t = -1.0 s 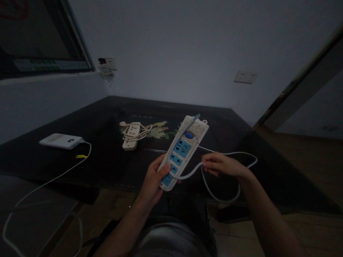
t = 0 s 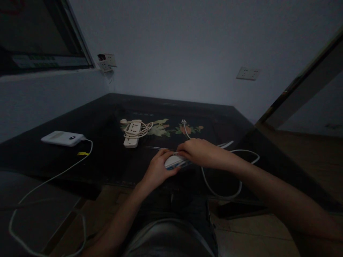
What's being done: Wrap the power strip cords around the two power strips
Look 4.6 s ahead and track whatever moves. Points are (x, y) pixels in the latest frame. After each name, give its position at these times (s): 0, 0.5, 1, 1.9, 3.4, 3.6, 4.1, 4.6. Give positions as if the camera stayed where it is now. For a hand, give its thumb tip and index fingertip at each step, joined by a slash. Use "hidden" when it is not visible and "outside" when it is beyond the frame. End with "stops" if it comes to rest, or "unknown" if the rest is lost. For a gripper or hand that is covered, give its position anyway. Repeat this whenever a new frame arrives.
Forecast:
white power strip with blue sockets and cord: (183, 161) (171, 143) (176, 147) (179, 149) (177, 150) (177, 152) (177, 156) (176, 156)
left hand: (179, 167)/(178, 155) (165, 152)/(164, 148) (168, 157)/(172, 154) (167, 162)/(173, 160) (172, 160)/(169, 159) (172, 162)/(169, 159) (176, 167)/(171, 161) (176, 166)/(173, 161)
right hand: (179, 153)/(179, 156) (179, 165)/(178, 171) (179, 175)/(178, 183) (179, 178)/(186, 187) (177, 175)/(178, 167) (177, 173)/(176, 171) (185, 174)/(178, 172) (182, 174)/(179, 172)

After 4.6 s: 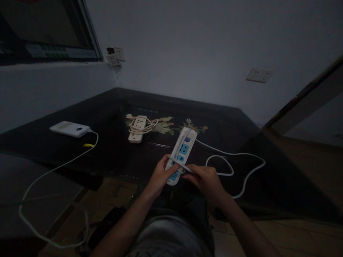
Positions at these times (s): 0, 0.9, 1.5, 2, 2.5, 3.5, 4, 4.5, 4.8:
white power strip with blue sockets and cord: (181, 155) (184, 164) (185, 164) (192, 159) (203, 169) (175, 147) (177, 148) stops
left hand: (181, 164)/(177, 160) (185, 169)/(181, 160) (185, 167)/(181, 160) (188, 174)/(183, 164) (194, 183)/(192, 170) (172, 153)/(172, 152) (174, 155)/(175, 153) stops
right hand: (186, 173)/(183, 170) (183, 154)/(187, 145) (184, 149)/(187, 146) (190, 126)/(192, 127) (182, 130)/(182, 128) (183, 164)/(175, 157) (187, 165)/(179, 158) (186, 168)/(179, 159) (184, 169)/(178, 161)

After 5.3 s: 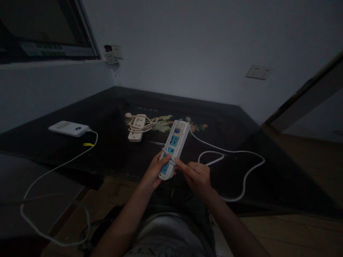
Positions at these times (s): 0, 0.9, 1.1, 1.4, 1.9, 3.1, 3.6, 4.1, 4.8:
white power strip with blue sockets and cord: (174, 148) (171, 144) (192, 159) (202, 174) (187, 161) (177, 151) (177, 149) (178, 149) (169, 143)
left hand: (173, 154)/(172, 153) (165, 159)/(170, 152) (176, 181)/(180, 158) (185, 193)/(190, 170) (181, 174)/(180, 158) (167, 147)/(174, 151) (167, 148)/(171, 153) (169, 149)/(170, 151) (169, 158)/(172, 153)
right hand: (182, 167)/(175, 160) (205, 160)/(209, 168) (200, 149)/(204, 154) (187, 145)/(190, 147) (180, 150)/(180, 155) (178, 163)/(178, 162) (178, 162)/(177, 161) (178, 161)/(178, 161) (191, 157)/(194, 162)

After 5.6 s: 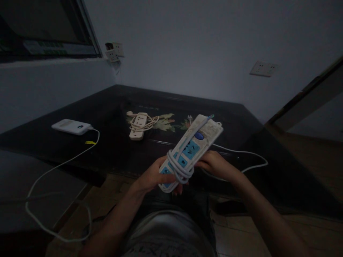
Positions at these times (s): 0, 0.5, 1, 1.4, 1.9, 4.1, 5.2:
white power strip with blue sockets and cord: (189, 152) (202, 175) (186, 149) (187, 143) (177, 138) (209, 141) (189, 141)
left hand: (176, 179)/(183, 169) (184, 187)/(186, 172) (182, 160)/(181, 143) (180, 157)/(179, 141) (168, 152)/(166, 138) (165, 158)/(179, 130) (174, 152)/(180, 132)
right hand: (192, 162)/(190, 163) (192, 155)/(197, 148) (195, 147)/(194, 150) (196, 154)/(186, 152) (194, 156)/(198, 159) unknown

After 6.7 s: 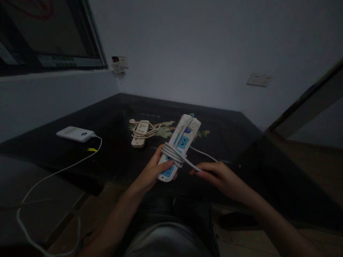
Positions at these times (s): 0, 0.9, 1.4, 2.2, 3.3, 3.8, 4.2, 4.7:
white power strip with blue sockets and cord: (178, 147) (210, 196) (202, 186) (189, 156) (176, 129) (173, 112) (176, 120) (174, 120)
left hand: (175, 161)/(173, 149) (173, 217)/(191, 186) (184, 196)/(191, 169) (177, 173)/(182, 152) (155, 146)/(161, 123) (155, 136)/(154, 108) (176, 147)/(167, 120) (172, 145)/(165, 120)
right hand: (196, 173)/(190, 177) (199, 170)/(205, 171) (191, 164)/(195, 167) (192, 163)/(187, 163) (184, 178)/(180, 186) (188, 148)/(195, 151) (201, 143)/(211, 149) (203, 158)/(208, 169)

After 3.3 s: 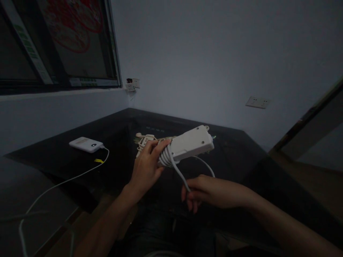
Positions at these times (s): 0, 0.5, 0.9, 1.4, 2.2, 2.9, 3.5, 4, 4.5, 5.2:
white power strip with blue sockets and cord: (181, 147) (179, 132) (183, 139) (180, 139) (179, 152) (181, 166) (179, 176) (166, 173) (189, 193) (186, 179)
left hand: (160, 162)/(169, 141) (162, 152)/(164, 129) (181, 164)/(174, 139) (178, 162)/(172, 138) (178, 171)/(179, 160) (172, 185)/(181, 176) (158, 193)/(181, 208) unknown
right hand: (188, 196)/(184, 205) (193, 166)/(198, 169) (205, 163)/(214, 168) (207, 176)/(211, 188) (198, 174)/(199, 179) (202, 172)/(201, 175) (200, 196)/(200, 198) (220, 192)/(221, 204) (201, 169)/(202, 174) (187, 169)/(188, 171)

